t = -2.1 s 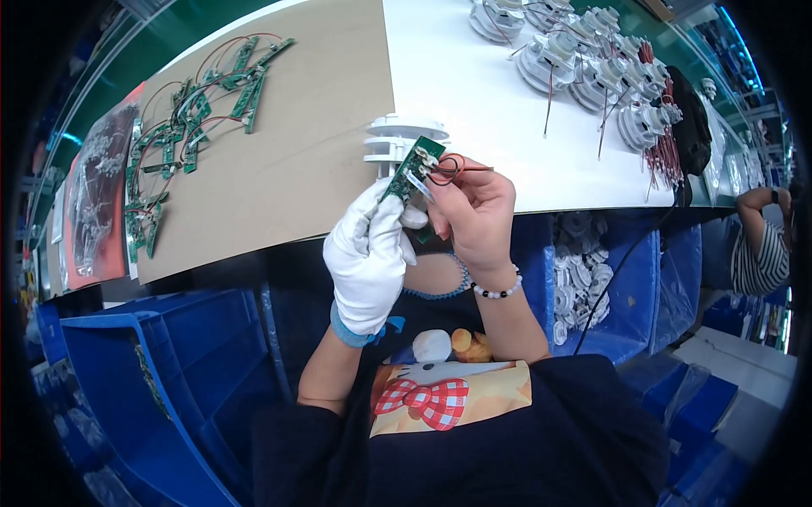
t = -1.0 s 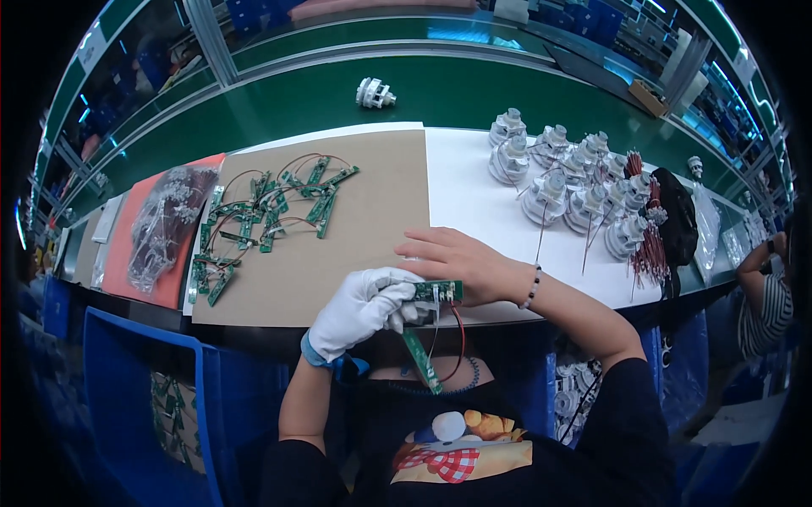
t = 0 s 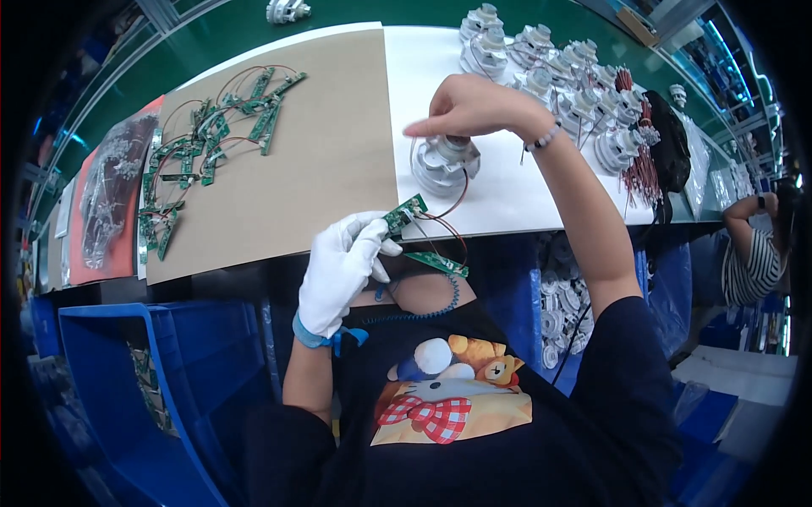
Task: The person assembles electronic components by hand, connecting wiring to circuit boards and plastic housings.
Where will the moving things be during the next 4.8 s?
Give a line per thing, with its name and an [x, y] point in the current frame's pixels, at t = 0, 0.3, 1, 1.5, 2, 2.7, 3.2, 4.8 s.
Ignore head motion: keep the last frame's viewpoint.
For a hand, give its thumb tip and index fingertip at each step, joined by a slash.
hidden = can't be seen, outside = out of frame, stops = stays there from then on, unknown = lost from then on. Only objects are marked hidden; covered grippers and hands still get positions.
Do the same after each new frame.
white plastic motor housing: [444, 162] [444, 156] [444, 156] [444, 156] [444, 156] [444, 156] [440, 55] outside
wired pair of green circuit boards: [406, 218] [405, 211] [410, 188] [413, 189] [415, 190] [413, 174] [393, 117] outside
left hand: [380, 225]/[390, 221] [375, 221]/[388, 217] [384, 210]/[390, 189] [394, 224]/[393, 190] [392, 219]/[398, 186] [379, 169]/[361, 126] [461, 42]/[447, 45] [179, 11]/[195, 3]
right hand: [420, 128]/[447, 126] [404, 74]/[403, 94] [448, 170]/[442, 164] [455, 172]/[455, 172] [451, 175]/[455, 175] [501, 80]/[506, 28] [504, 125]/[495, 96] [397, 228]/[373, 194]

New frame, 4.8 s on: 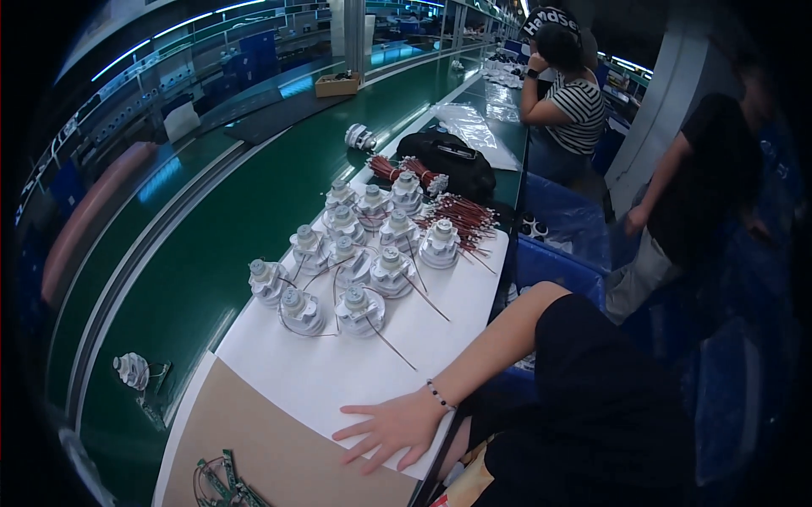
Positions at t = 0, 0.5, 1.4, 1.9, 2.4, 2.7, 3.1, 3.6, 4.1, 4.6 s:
white plastic motor housing: hidden [311, 407] [355, 395] stops
red and black connector wire: hidden hidden hidden [483, 155] [429, 447] [439, 444] [392, 399] [420, 414] [384, 381] [383, 385]
right hand: [403, 468]/[366, 471] [402, 444]/[381, 449] [451, 169]/[452, 171] [478, 177]/[469, 163] [447, 442]/[439, 444] [439, 449]/[436, 451] [392, 405]/[388, 406] [423, 418]/[419, 417] [373, 386]/[375, 385] [373, 389]/[375, 388]

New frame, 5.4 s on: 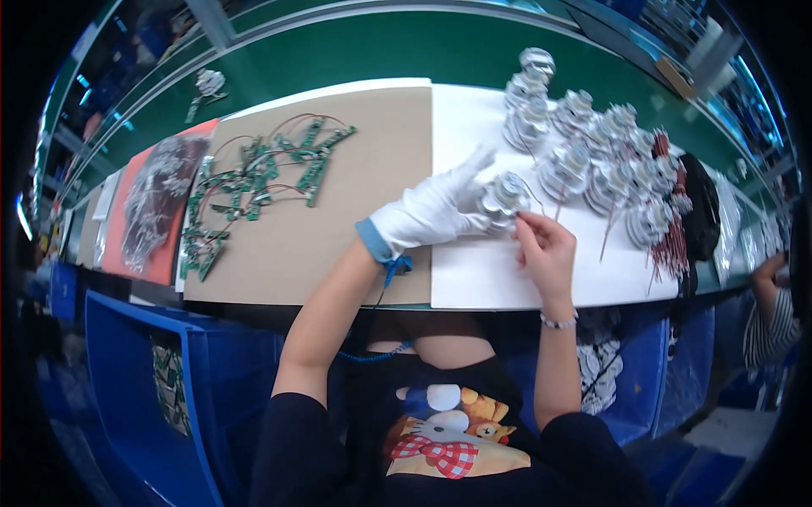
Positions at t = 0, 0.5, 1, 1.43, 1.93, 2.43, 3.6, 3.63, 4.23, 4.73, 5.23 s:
red and black connector wire: [520, 223] [533, 250] [505, 251] [503, 246] [491, 246] [489, 237] [486, 233] [487, 233] [488, 238] [488, 235] [495, 243]
wired pair of green circuit boards: hidden [357, 216] [397, 257] [389, 259] [408, 268] [433, 258] [442, 252] [443, 252] [456, 256] [454, 253] [471, 261]
left hand: [479, 205]/[486, 148] [362, 226]/[349, 219] [375, 249]/[374, 228] [381, 195]/[347, 218] [411, 286]/[392, 268] [437, 271]/[421, 280] [436, 262]/[434, 271] [435, 261]/[433, 271] [445, 273]/[442, 277] [442, 264]/[439, 267] [454, 280]/[449, 278]
right hand: [521, 225]/[519, 218] [534, 273]/[524, 278] [494, 274]/[487, 277] [484, 269]/[478, 271] [467, 269]/[462, 268] [454, 263]/[458, 267] [471, 258]/[466, 250] [471, 258]/[465, 249] [469, 259]/[458, 254] [530, 276]/[531, 270] [498, 248]/[496, 250]

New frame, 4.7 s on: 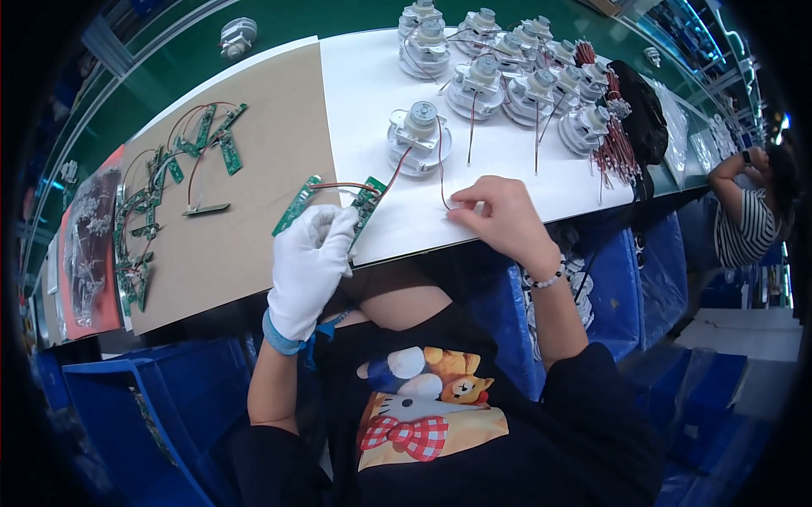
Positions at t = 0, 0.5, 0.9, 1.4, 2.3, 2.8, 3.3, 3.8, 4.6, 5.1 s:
white plastic motor housing: [419, 139] [419, 139] [419, 139] [419, 139] [419, 139] [419, 139] [419, 139] [419, 139] [419, 139] [441, 141]
wired pair of green circuit boards: [363, 202] [383, 204] [371, 189] [376, 188] [391, 192] [383, 182] [386, 176] [384, 175] [369, 165] [280, 157]
left hand: [352, 217]/[352, 221] [370, 230]/[364, 230] [359, 218]/[355, 208] [372, 217]/[365, 213] [384, 225]/[379, 218] [383, 218]/[376, 216] [378, 213]/[371, 211] [380, 214]/[374, 209] [343, 197]/[340, 187] [445, 148]/[453, 109]
right hand: [458, 206]/[458, 200] [399, 180]/[401, 183] [393, 178]/[389, 171] [397, 172]/[392, 166] [411, 181]/[412, 175] [401, 180]/[402, 177] [407, 175]/[404, 166] [400, 179]/[399, 172] [418, 186]/[411, 179] [447, 216]/[468, 218]

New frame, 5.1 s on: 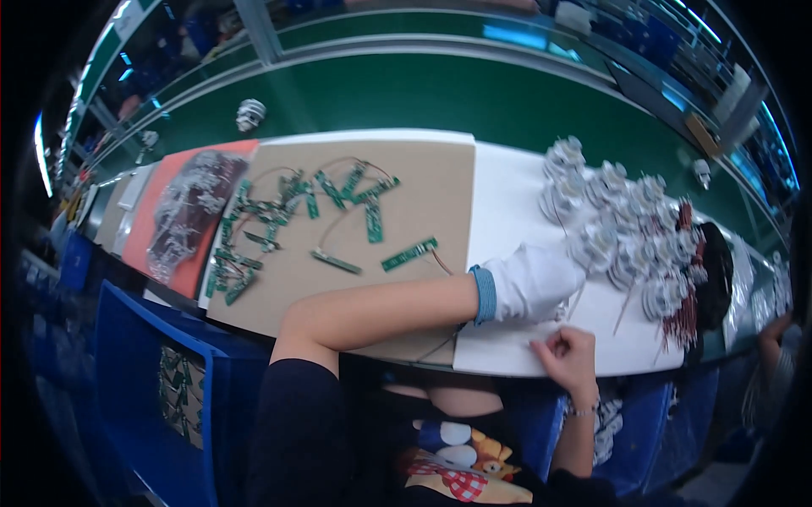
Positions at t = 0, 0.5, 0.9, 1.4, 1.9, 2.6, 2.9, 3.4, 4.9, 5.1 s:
white plastic motor housing: [558, 294] [389, 59] [300, 150] stops
wired pair of green circuit boards: [429, 253] [471, 98] [420, 78] stops
white plastic motor housing: [250, 114] [250, 114] [250, 114] [241, 112] outside [517, 272] stops
red and black connector wire: hidden hidden hidden hidden hidden hidden hidden hidden [522, 351] [511, 367]
left hand: [557, 297]/[573, 264] [447, 58]/[422, 54] [282, 86]/[252, 90] [247, 120]/[236, 128] [312, 52]/[328, 41] [531, 255]/[479, 243] [512, 200]/[467, 188] [413, 260]/[410, 239] [500, 332]/[502, 321] [506, 353]/[507, 349]
right hand: [534, 343]/[549, 350] [436, 378]/[429, 332] [441, 375]/[437, 339] [433, 394]/[437, 358] [421, 366]/[414, 339] [678, 329]/[680, 326] [653, 313]/[656, 315] [668, 314]/[671, 314] [536, 362]/[524, 368] [517, 376]/[509, 379]

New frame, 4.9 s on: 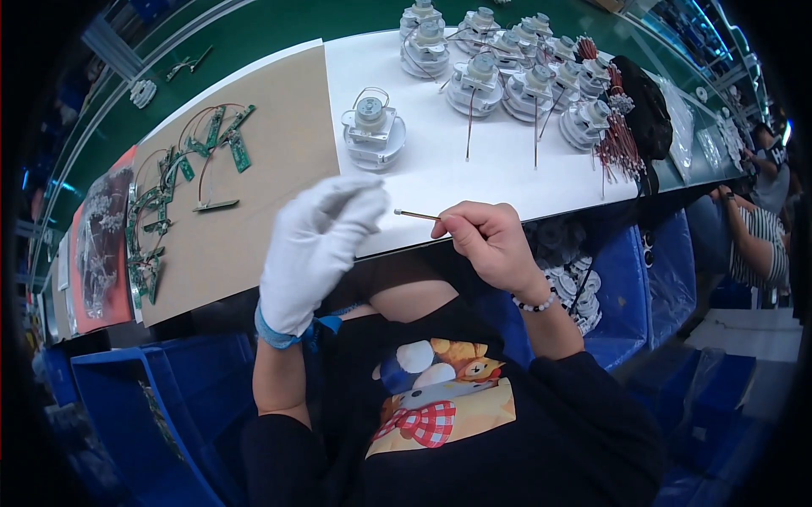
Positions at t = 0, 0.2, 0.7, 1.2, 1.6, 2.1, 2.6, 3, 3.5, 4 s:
white plastic motor housing: [373, 132] [373, 132] [373, 132] [377, 128] [380, 138] [383, 137] [389, 142] stops
red and black connector wire: [421, 215] [415, 238] [400, 178] [393, 162] [393, 156] [399, 161] [403, 160] [407, 166] [439, 191] [428, 196]
wired pair of green circuit boards: [214, 174] [214, 174] [214, 174] [214, 174] [214, 174] [214, 174] [214, 174] [214, 174] [214, 174] [260, 207]
left hand: [369, 193]/[374, 184] [396, 220]/[399, 218] [362, 122]/[374, 70] [365, 103]/[343, 113] [377, 128]/[380, 115] [376, 127]/[372, 112] [380, 136]/[379, 118] [386, 133]/[387, 119] [293, 138]/[275, 108] [267, 226]/[257, 227]
right hand: [444, 221]/[435, 235] [429, 246]/[424, 255] [404, 188]/[395, 186] [390, 164]/[388, 169] [388, 155]/[387, 163] [399, 155]/[391, 165] [403, 154]/[398, 163] [407, 152]/[400, 163] [443, 177]/[431, 178] [433, 220]/[427, 226]

